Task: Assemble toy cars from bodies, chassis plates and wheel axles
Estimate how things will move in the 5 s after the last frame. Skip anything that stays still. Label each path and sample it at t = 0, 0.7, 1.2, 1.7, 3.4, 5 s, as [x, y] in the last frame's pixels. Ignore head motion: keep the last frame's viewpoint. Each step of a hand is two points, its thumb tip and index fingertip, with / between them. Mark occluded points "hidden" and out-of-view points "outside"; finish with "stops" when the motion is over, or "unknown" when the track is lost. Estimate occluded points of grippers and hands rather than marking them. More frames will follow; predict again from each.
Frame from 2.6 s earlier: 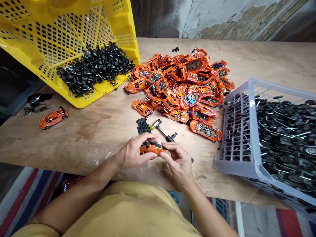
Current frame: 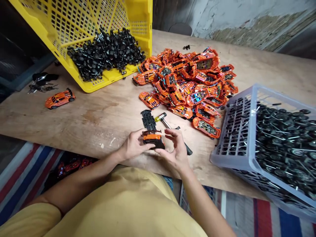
orange toy car: [153, 139] [155, 136] [186, 126] [249, 162] hidden [121, 146]
left hand: [155, 145]/[153, 135] [160, 141]/[160, 135] [188, 140]/[190, 108] [230, 156]/[294, 160] unknown
right hand: [154, 149]/[163, 132] [166, 122]/[167, 131] unknown

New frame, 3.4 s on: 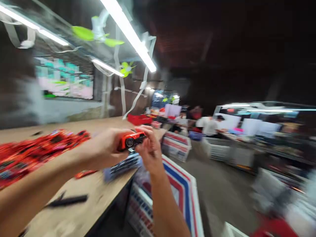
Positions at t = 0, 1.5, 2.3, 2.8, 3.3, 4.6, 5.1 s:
orange toy car: [131, 140] outside outside outside outside outside outside
small black-handled hammer: [67, 201] [67, 201] [67, 201] [67, 201] [67, 201] [93, 202] outside
right hand: [135, 146]/[135, 131] outside outside outside outside [78, 219]/[74, 202] [65, 227]/[53, 217]

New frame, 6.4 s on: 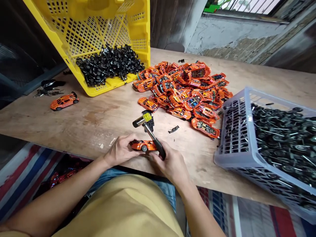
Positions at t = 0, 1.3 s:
small black-handled hammer: [153, 136] [183, 143]
left hand: [144, 150]/[139, 141] [136, 145]/[138, 141]
right hand: [154, 153]/[156, 142] [182, 155]/[185, 144]

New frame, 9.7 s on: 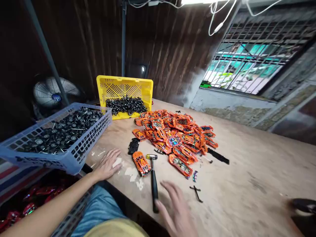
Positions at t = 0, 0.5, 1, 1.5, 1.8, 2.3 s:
small black-handled hammer: [154, 181] [178, 169] hidden hidden hidden hidden
pile of orange car bodies: [174, 135] [174, 135] [158, 134] [171, 145] [172, 148] [171, 148]
black chassis plate: [133, 146] [150, 150] [137, 146] stops
left hand: [121, 163]/[122, 152] [158, 161]/[159, 154] [145, 111]/[143, 108] [165, 124]/[164, 124] [163, 119]/[161, 120] unknown

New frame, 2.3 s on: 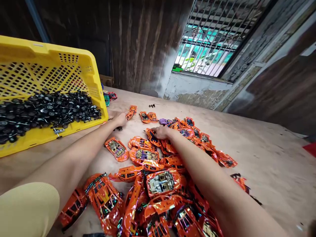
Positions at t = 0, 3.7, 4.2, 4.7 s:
pile of orange car bodies: [160, 181] [169, 207] stops
flat black plastic piece: [243, 197] [243, 197] outside outside

